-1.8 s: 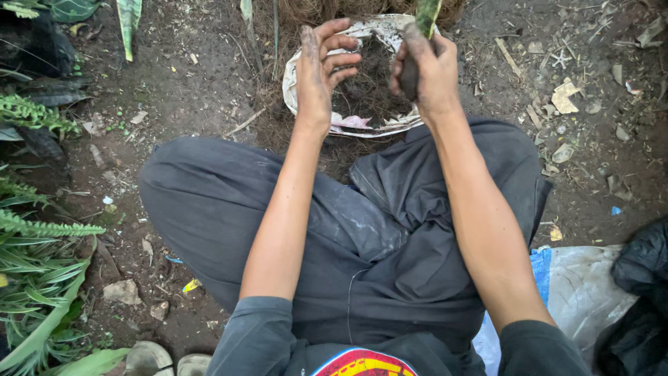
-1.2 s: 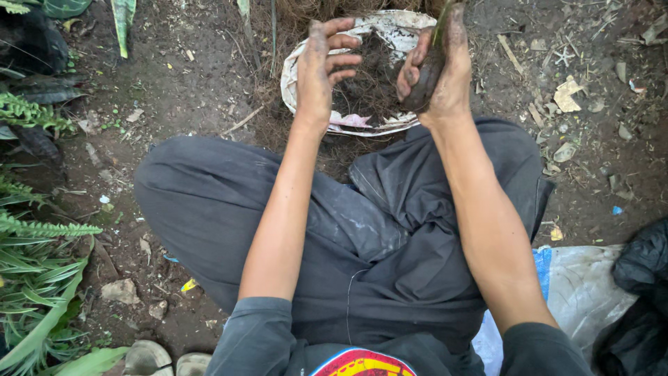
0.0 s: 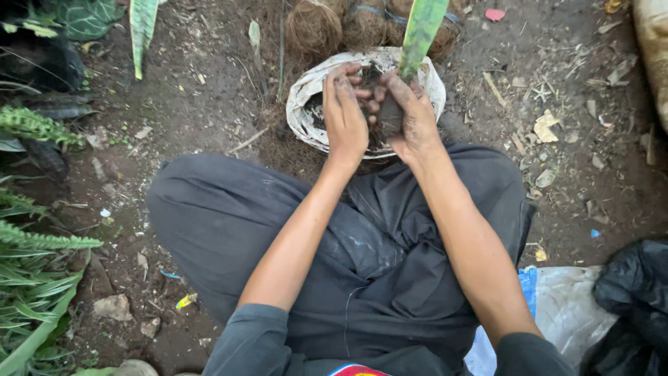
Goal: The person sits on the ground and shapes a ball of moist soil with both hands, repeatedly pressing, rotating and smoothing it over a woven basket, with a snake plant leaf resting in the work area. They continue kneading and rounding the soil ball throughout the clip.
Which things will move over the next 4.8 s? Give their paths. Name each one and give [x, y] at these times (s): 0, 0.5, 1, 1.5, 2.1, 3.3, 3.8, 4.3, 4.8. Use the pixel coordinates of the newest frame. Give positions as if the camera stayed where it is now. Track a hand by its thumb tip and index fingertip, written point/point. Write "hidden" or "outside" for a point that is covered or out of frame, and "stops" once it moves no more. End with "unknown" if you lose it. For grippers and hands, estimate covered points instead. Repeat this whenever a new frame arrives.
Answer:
soil ball with snake plant leaf: [390, 115] [393, 129] [384, 150] [413, 154] [392, 147] [380, 153] [391, 164] [369, 148] [383, 156]
left hand: [342, 82]/[354, 69] [353, 84]/[376, 83] [364, 134]/[373, 122] [346, 115]/[374, 112] [350, 113]/[378, 113] [340, 116]/[376, 108] [375, 135]/[395, 128] [328, 109]/[371, 114] [370, 118]/[385, 128]
right hand: [394, 80]/[389, 82] [405, 102]/[392, 100] [388, 116]/[379, 131] [438, 110]/[417, 132] [402, 118]/[399, 117] [394, 120]/[389, 122] [411, 117]/[399, 137] [395, 117]/[379, 116] [403, 121]/[385, 135]

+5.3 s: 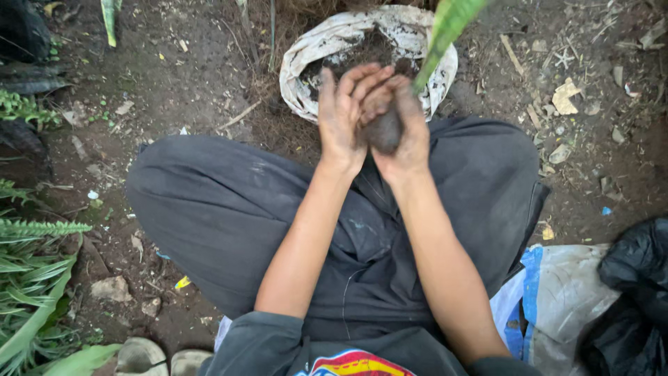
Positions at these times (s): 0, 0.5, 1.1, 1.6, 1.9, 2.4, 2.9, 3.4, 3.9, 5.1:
soil ball with snake plant leaf: [384, 128] [386, 121] [389, 122] [379, 123] [395, 121] [383, 120] [399, 117] [395, 116] [380, 119] [395, 122]
left hand: [320, 71]/[374, 68] [379, 85]/[387, 108] [374, 91]/[397, 83] [356, 74]/[387, 87] [393, 96]/[397, 84] [358, 70]/[387, 76] [343, 81]/[366, 76] [362, 79]/[388, 67] [368, 80]/[380, 93] [329, 75]/[352, 71]
right hand: [406, 82]/[391, 80] [402, 88]/[385, 96] [413, 75]/[391, 90] [399, 96]/[376, 101] [418, 86]/[389, 99] [395, 93]/[387, 93] [407, 82]/[409, 92] [416, 80]/[398, 79] [384, 98]/[372, 90] [408, 88]/[394, 91]

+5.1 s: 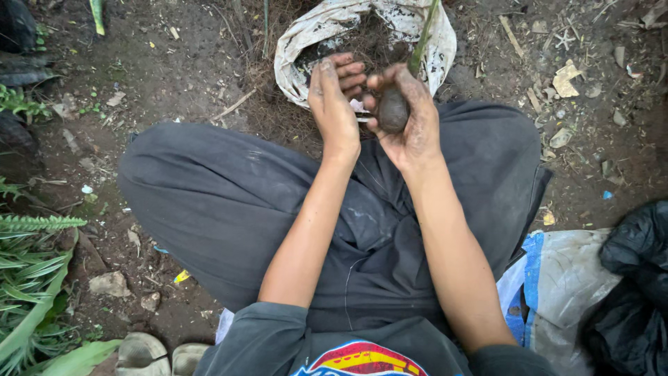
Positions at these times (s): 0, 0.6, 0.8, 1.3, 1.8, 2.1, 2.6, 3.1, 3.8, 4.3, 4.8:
soil ball with snake plant leaf: [392, 110] [406, 100] [401, 102] [397, 96] [336, 87] [301, 87] [328, 92] [327, 97] [349, 87] [351, 99] [355, 99]
clump of dark fibrous soil: hidden hidden hidden hidden hidden hidden [389, 64] [390, 50] [379, 48] [378, 52] [384, 52]
left hand: [325, 63]/[348, 58] [328, 62]/[352, 60] [338, 62]/[361, 62] [351, 63]/[364, 60] [347, 56]/[346, 54] [301, 53]/[306, 56] [323, 63]/[321, 46] [333, 64]/[331, 55] [374, 72]/[364, 60] [358, 59]/[365, 65] [361, 58]/[370, 65]
right hand: [406, 74]/[392, 77] [429, 68]/[405, 57] [423, 59]/[401, 73] [392, 67]/[386, 69] [423, 63]/[413, 38] [434, 47]/[424, 35] [399, 98]/[413, 48] [415, 42]/[418, 26] [392, 50]/[388, 52] [377, 68]/[380, 79] [378, 66]/[377, 82]

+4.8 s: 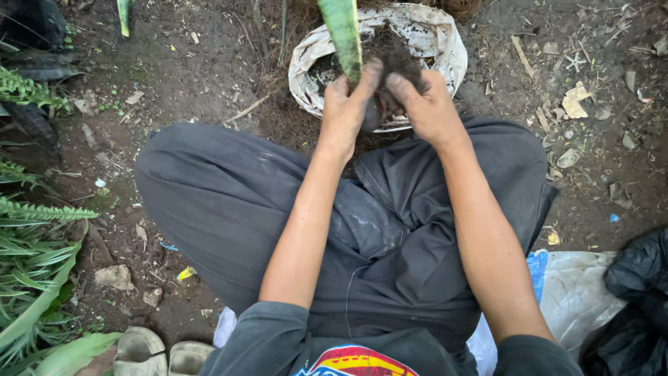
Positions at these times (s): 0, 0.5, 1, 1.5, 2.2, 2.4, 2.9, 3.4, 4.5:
clump of dark fibrous soil: [397, 65] [398, 70] [400, 69] [404, 73] [411, 70] [404, 64] [410, 68] [412, 67] [400, 77]
left hand: [374, 70]/[382, 77] [383, 83]/[383, 83] [386, 81]/[380, 82] [392, 85]/[389, 83] [388, 85]/[389, 85] [382, 79]/[386, 81] [385, 84]/[385, 87] [381, 81]/[386, 81] [367, 74]/[376, 79]
right hand: [389, 79]/[388, 94] [394, 79]/[397, 86] [410, 67]/[411, 56] [418, 57]/[417, 77] [436, 63]/[417, 89] [402, 72]/[395, 94] [412, 65]/[412, 77] [401, 74]/[394, 87] [424, 47]/[412, 56]

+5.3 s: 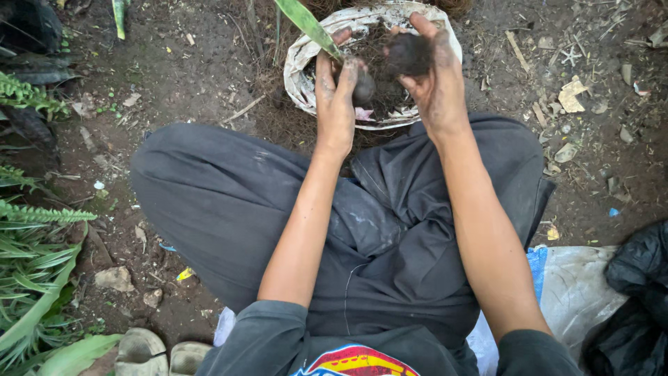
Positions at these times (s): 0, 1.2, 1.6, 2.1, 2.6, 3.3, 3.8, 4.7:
soil ball with snake plant leaf: [358, 84] [389, 78] [397, 87] [401, 92] [430, 94] [403, 89] [408, 91] [368, 94]
left hand: [354, 66]/[345, 39] [342, 67]/[363, 47] [337, 59]/[360, 49] [357, 65]/[378, 58] [359, 67]/[380, 61] [403, 92]/[391, 50] [395, 88]/[395, 54] [378, 79]/[380, 60]
right hand: [448, 32]/[413, 10] [372, 86]/[384, 57] [386, 76]/[389, 63] [397, 66]/[398, 60] [458, 52]/[429, 74] [416, 60]/[406, 53] [423, 60]/[408, 52] [442, 74]/[405, 45]

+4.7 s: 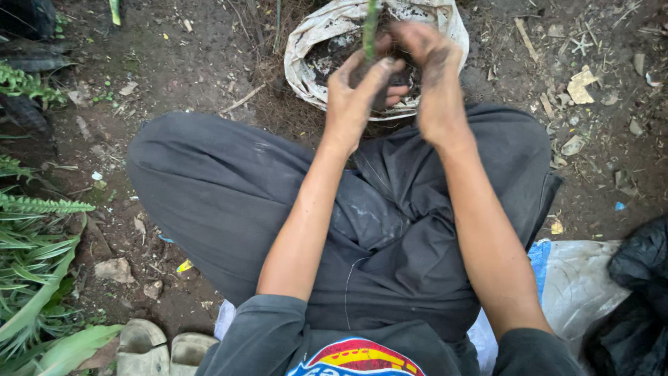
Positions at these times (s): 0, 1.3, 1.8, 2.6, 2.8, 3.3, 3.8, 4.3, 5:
soil ball with snake plant leaf: [371, 84] [389, 75] [356, 92] [421, 81] [407, 69] [417, 81] [351, 88] stops
clump of dark fibrous soil: hidden hidden hidden hidden hidden hidden hidden [396, 57] [400, 43]
left hand: [382, 68]/[383, 48] [372, 53]/[382, 34] [360, 63]/[362, 67] [369, 59]/[386, 42] [355, 54]/[373, 39] [370, 59]/[385, 47] [353, 61]/[360, 58] [329, 63]/[345, 54] [350, 52]/[351, 58]
right hand: [449, 62]/[409, 33] [383, 70]/[387, 43] [424, 46]/[390, 28] [432, 28]/[423, 50] [420, 45]/[414, 36] [405, 54]/[409, 53] [450, 42]/[421, 17] [403, 67]/[417, 42] [422, 37]/[420, 26]

